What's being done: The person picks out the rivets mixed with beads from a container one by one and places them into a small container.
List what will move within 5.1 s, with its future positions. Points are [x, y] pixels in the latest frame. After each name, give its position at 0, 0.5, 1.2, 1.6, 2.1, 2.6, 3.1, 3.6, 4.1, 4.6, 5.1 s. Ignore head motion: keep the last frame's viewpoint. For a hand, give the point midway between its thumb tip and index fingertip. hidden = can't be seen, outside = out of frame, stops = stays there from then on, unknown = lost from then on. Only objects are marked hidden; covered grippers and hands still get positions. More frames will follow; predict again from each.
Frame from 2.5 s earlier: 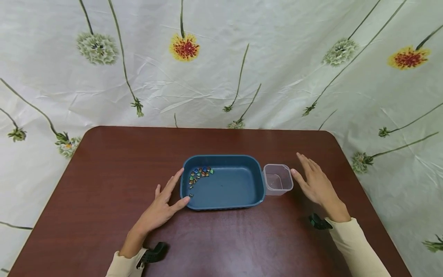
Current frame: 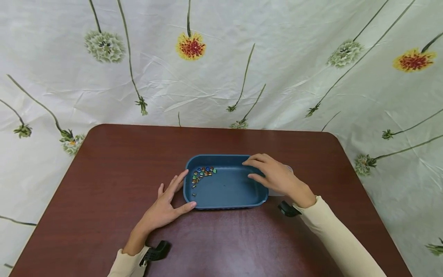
small metal rivet: [194, 195] [194, 195] [194, 195] [194, 195] [194, 195] [194, 195] [194, 195] [195, 195] [196, 192] [198, 187] [205, 184]
right hand: [237, 171] [227, 175] [205, 182] [192, 189] [188, 192] [185, 195] [185, 197] [185, 197] [186, 194] [188, 189] [195, 184]

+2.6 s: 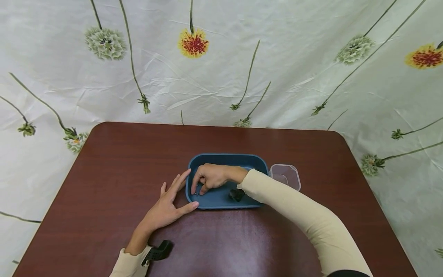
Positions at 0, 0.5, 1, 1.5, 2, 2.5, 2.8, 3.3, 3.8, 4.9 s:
small metal rivet: [196, 194] [196, 194] [198, 194] [198, 191] [201, 186] [208, 183] [211, 179] [221, 172] [237, 167] [262, 167]
right hand: [187, 194] [188, 196] [188, 196] [188, 193] [190, 188] [198, 184] [202, 180] [211, 173] [227, 168] [252, 167]

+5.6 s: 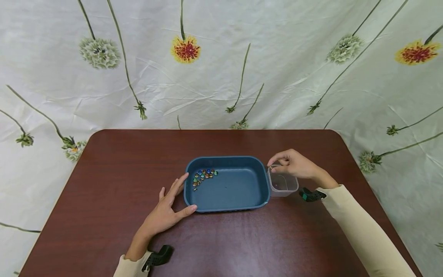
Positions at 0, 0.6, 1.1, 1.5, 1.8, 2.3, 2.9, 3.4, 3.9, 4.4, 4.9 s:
right hand: [260, 169] [264, 171] [264, 171] [263, 171] [261, 170] [258, 168] [252, 166] [245, 166] [235, 167] [224, 169] [214, 172]

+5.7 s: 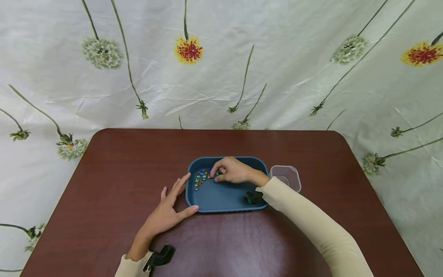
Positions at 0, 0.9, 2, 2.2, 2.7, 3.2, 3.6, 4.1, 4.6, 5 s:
small metal rivet: hidden hidden [214, 179] [214, 180] [214, 179] [216, 176] [221, 174] [231, 166] [241, 166] [251, 165]
right hand: [204, 178] [204, 179] [204, 180] [204, 180] [204, 179] [206, 176] [211, 173] [222, 166] [232, 166] [243, 166]

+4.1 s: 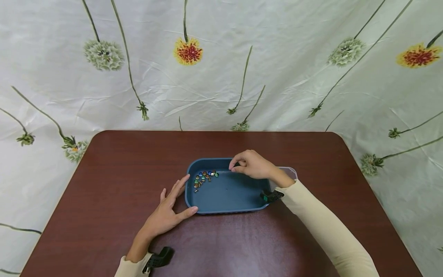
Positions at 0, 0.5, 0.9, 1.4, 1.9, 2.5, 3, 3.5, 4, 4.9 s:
small metal rivet: [230, 169] [240, 169] [250, 168] [260, 169] [271, 170] [276, 172] hidden hidden hidden hidden
right hand: [222, 170] [231, 169] [242, 169] [251, 171] [263, 172] [268, 173] [264, 172] [254, 169] [242, 170] [216, 173]

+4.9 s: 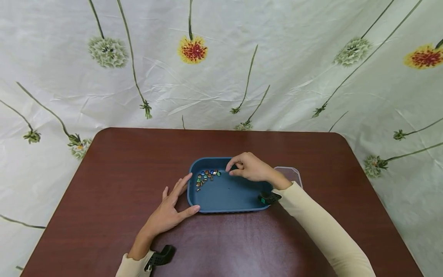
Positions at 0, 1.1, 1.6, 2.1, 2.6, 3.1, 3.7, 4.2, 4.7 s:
small metal rivet: [212, 179] hidden hidden hidden [213, 179] [213, 178] [217, 174] [227, 168] [245, 167]
right hand: [219, 172] [202, 179] [204, 175] [205, 177] [203, 179] [203, 177] [207, 174] [218, 168] [237, 167]

